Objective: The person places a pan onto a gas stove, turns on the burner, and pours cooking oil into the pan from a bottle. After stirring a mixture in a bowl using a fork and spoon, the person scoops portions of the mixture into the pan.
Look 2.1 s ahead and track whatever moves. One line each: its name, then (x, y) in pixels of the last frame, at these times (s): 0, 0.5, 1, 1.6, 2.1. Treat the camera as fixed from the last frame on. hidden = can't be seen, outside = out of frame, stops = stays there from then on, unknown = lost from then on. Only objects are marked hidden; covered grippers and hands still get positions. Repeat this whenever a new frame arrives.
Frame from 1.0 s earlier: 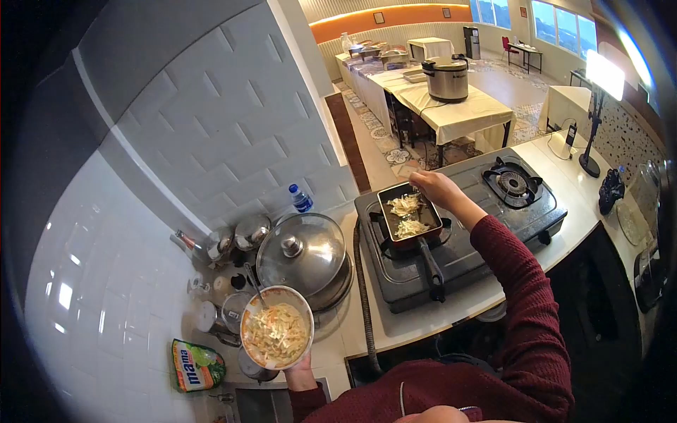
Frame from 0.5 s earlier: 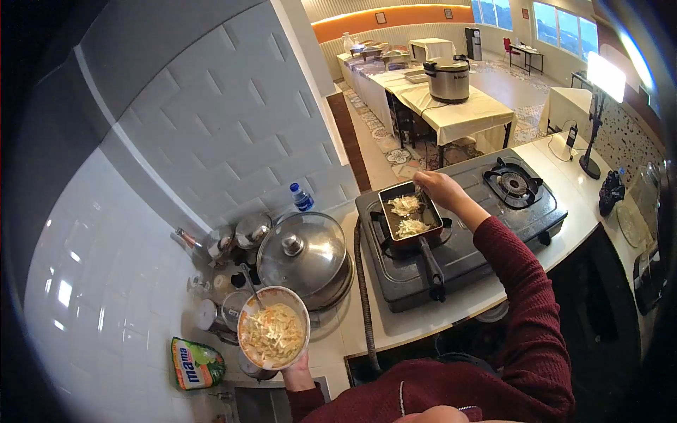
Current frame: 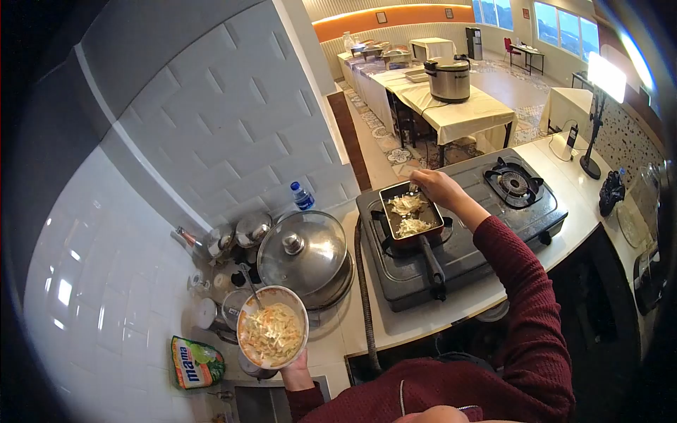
metal fork: (413, 187) (413, 188) (413, 197) (412, 196) (398, 190)

